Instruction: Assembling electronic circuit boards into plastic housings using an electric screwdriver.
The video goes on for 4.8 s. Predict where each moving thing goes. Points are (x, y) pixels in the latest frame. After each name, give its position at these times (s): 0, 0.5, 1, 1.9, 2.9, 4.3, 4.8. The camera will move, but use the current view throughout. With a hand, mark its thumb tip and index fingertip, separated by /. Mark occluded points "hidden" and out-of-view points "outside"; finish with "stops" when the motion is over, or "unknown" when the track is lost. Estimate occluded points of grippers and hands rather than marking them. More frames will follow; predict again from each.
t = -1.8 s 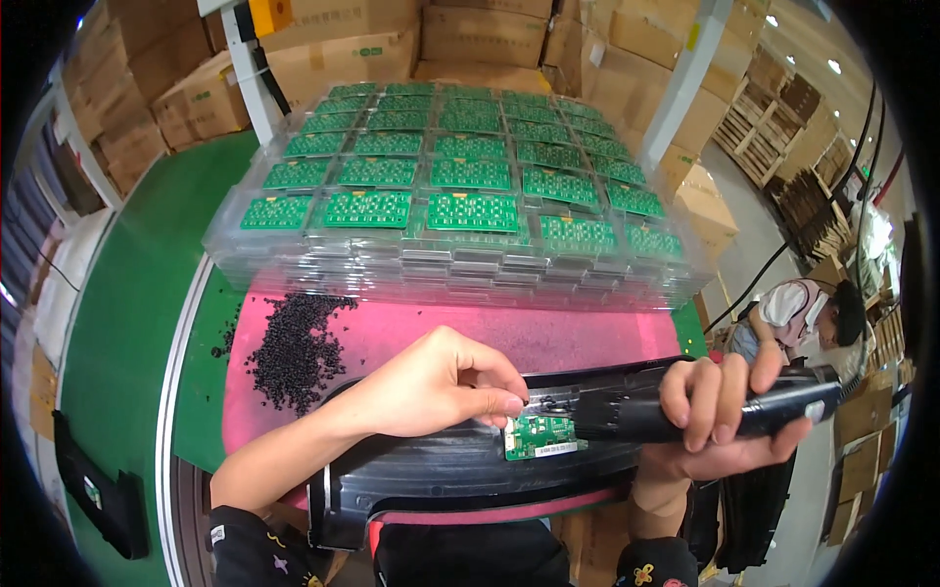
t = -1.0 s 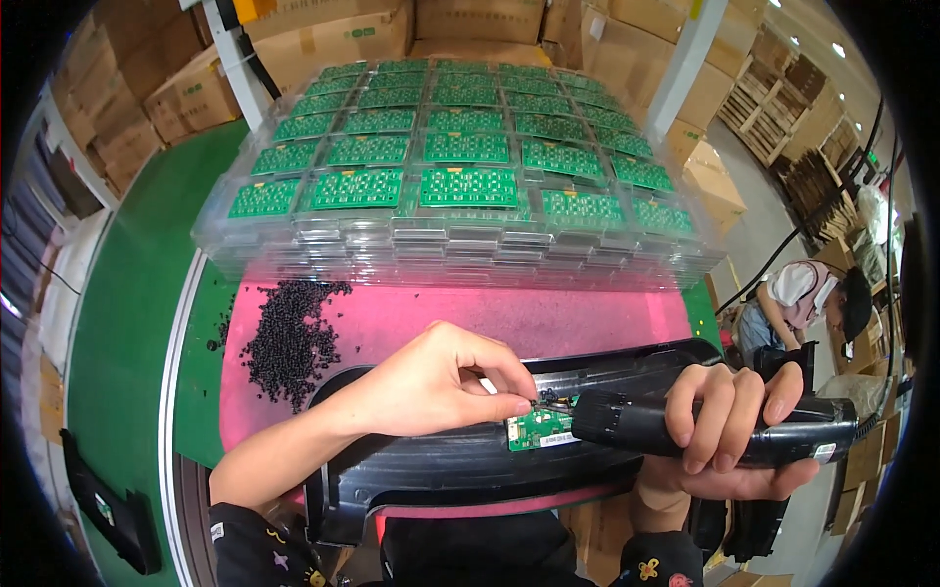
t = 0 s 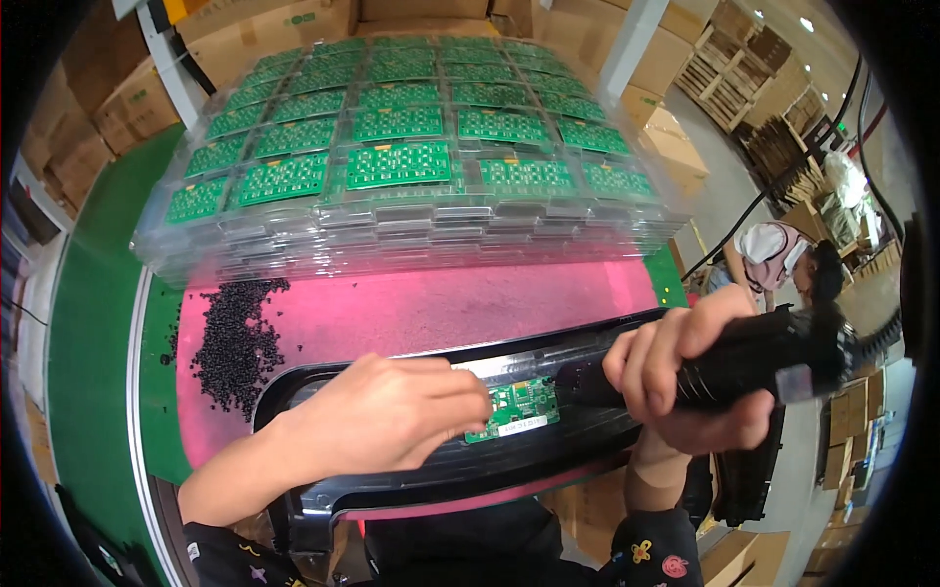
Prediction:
black electric screwdriver: (720, 364) (695, 343) (681, 329) (694, 443) (622, 411) (584, 361) (673, 435)
left hand: (465, 430)/(471, 415) (460, 438)/(455, 425) (453, 441)/(457, 426) (481, 420)/(477, 404) (461, 374)/(442, 371) (450, 393)/(450, 370) (476, 413)/(477, 399)
right hand: (782, 407)/(695, 331) (724, 370)/(651, 320) (660, 373)/(618, 306) (802, 522)/(775, 428) (659, 518)/(598, 388) (518, 400)/(519, 340) (787, 495)/(725, 397)

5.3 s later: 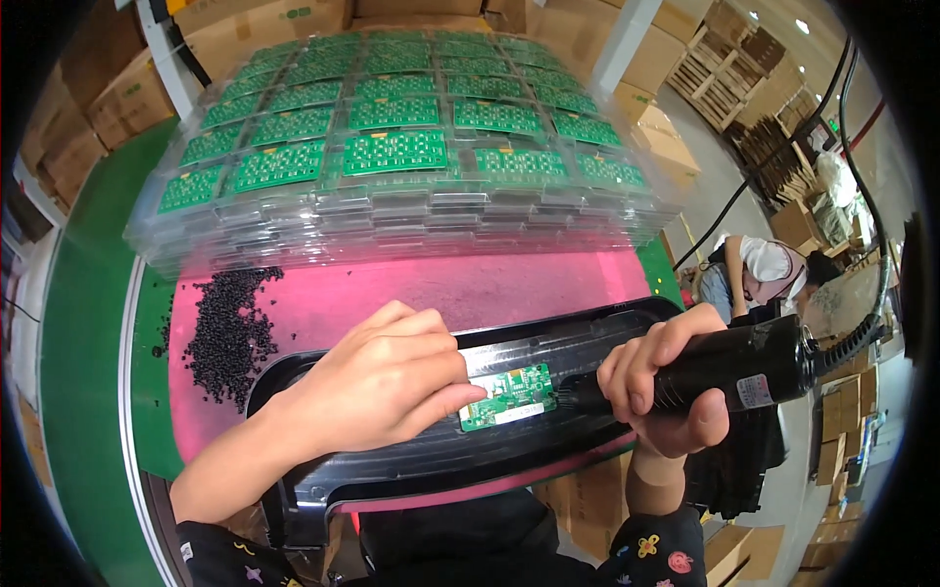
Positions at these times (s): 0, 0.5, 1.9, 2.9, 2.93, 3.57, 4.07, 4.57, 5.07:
black electric screwdriver: (698, 371) (693, 359) (633, 427) (580, 258) stops
black plastic housing: (477, 414) (477, 414) (477, 414) (495, 389) (502, 385) (80, 129) (53, 323) (78, 437) (76, 487)
green circuit board: (507, 398) (507, 398) (507, 398) (491, 390) (493, 389) (75, 274) (57, 354) (55, 435) hidden
black plastic housing: hidden hidden hidden hidden hidden hidden (790, 413) (778, 373) (555, 400)
left hand: (468, 397)/(448, 386) (462, 389)/(461, 372) (428, 375)/(401, 326) (355, 367)/(346, 331) (358, 365)/(346, 331) (81, 431)/(52, 400) unknown
right hand: (721, 397)/(665, 344) (688, 387)/(637, 339) (557, 542)/(523, 435) (513, 560)/(511, 546) outside/(521, 582) outside (776, 338)/(794, 319) (779, 400)/(787, 395) (617, 468)/(604, 455)

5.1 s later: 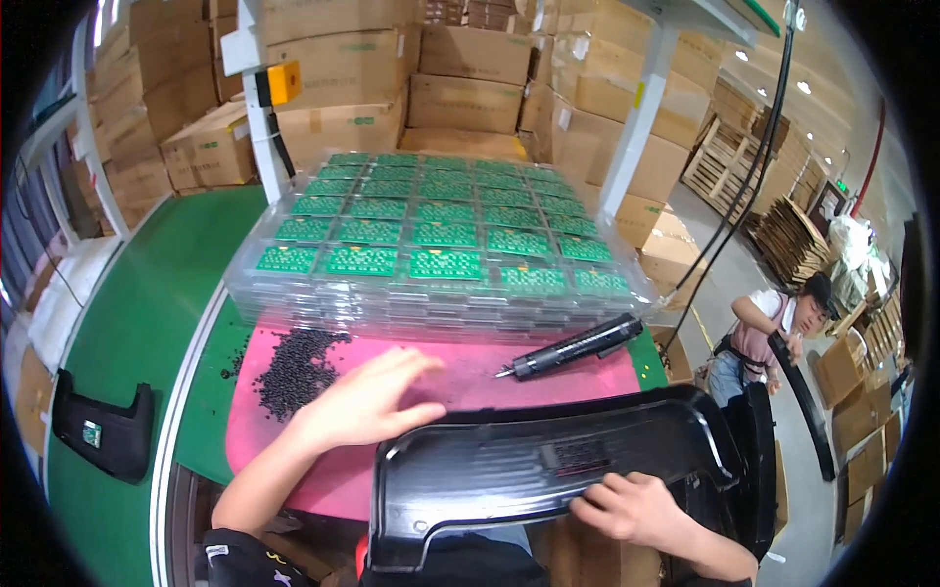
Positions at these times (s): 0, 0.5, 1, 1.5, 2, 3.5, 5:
black electric screwdriver: (576, 348) (576, 348) (576, 348) (576, 348) (576, 348) (580, 324) (612, 404)
black plastic housing: (551, 462) (492, 455) (485, 459) stops
green circuit board: (445, 266) (439, 267) (462, 309) (535, 402) (512, 444) stops
left hand: (436, 412)/(436, 371) (403, 425)/(411, 409) (432, 402)/(421, 320) (485, 444)/(498, 387) (475, 473)/(474, 432) (477, 421)/(467, 388) (482, 440)/(488, 428)
right hand: (600, 512)/(587, 499) (459, 279)/(445, 233) (468, 346)/(481, 236) (562, 437)/(576, 362) (549, 464)/(546, 419) (601, 297)/(573, 278) (637, 398)/(627, 365)

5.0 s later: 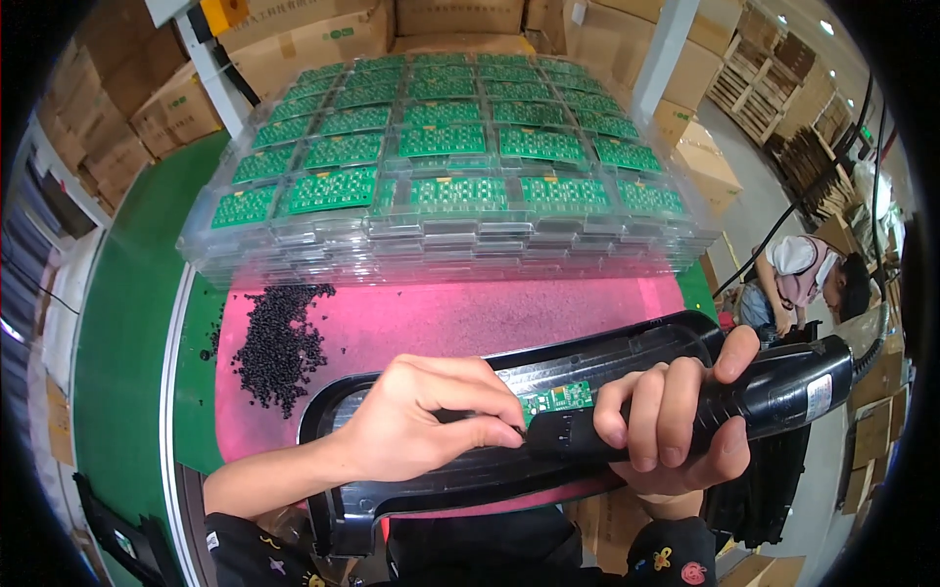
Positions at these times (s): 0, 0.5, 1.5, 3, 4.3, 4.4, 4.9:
black electric screwdriver: (698, 408) (689, 410) (711, 335) (645, 389) (642, 401) (643, 403) (655, 421)
left hand: (509, 431)/(518, 415) (509, 435)/(514, 417) (501, 454)/(503, 438) (501, 409)/(505, 389) (502, 417)/(491, 402) (507, 421)/(497, 406) (506, 417)/(508, 403)
right hand: (742, 420)/(725, 353) (747, 444)/(746, 375) (653, 360)/(671, 306) (611, 432)/(636, 350) (703, 416)/(686, 342) (724, 415)/(705, 347) (670, 475)/(676, 387)

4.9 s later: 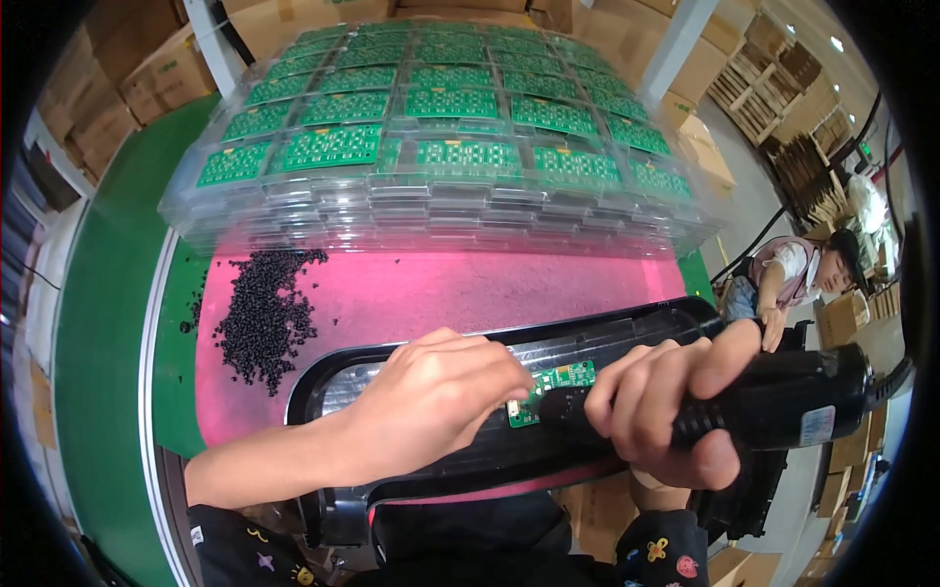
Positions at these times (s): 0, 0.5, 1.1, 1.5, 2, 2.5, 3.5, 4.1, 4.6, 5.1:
black electric screwdriver: (712, 404) (659, 417) (669, 434) (712, 435) (751, 370) (744, 364) (724, 454) (738, 377) (739, 367) (729, 352)
left hand: (515, 398)/(518, 382) (506, 380)/(509, 363) (503, 409)/(493, 397) (518, 439)/(527, 411) (479, 409)/(495, 384) (513, 478)/(544, 375) (515, 446)/(525, 420) (518, 427)/(530, 403) (515, 424)/(529, 406) (513, 413)/(525, 400)
right hand: (707, 461)/(711, 371) (581, 476)/(606, 409) (615, 500)/(625, 416) (758, 489)/(756, 407) (714, 395)/(716, 339) (706, 378)/(705, 330) (758, 520)/(768, 439) (705, 393)/(707, 343) (695, 399)/(686, 335) (679, 401)/(675, 338)

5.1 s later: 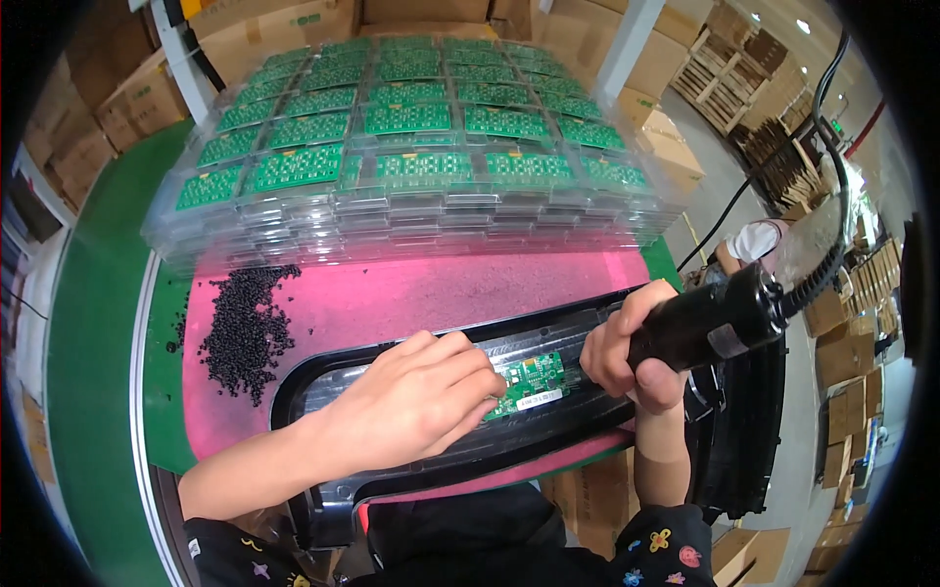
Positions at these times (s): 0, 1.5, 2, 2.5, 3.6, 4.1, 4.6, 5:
black electric screwdriver: (690, 329) (625, 265) stops
black plastic housing: (492, 411) (85, 291) (85, 398) (71, 447) stops
green circuit board: (524, 386) (51, 254) (66, 411) (64, 448) stops
black plastic housing: hidden hidden hidden (771, 266) (464, 403) (484, 415) stops
green circuit board: (297, 167) (297, 167) (297, 167) (297, 167) (283, 146) (472, 298) (520, 372) (509, 395)
left hand: (485, 407)/(495, 393) (101, 459)/(91, 442) (79, 432)/(84, 419) (147, 383)/(107, 349) (352, 367)/(369, 337) (433, 394)/(403, 257) (469, 415)/(483, 342) (465, 431)/(468, 377)
right hand: (641, 379)/(631, 319) (770, 388)/(789, 378) unknown

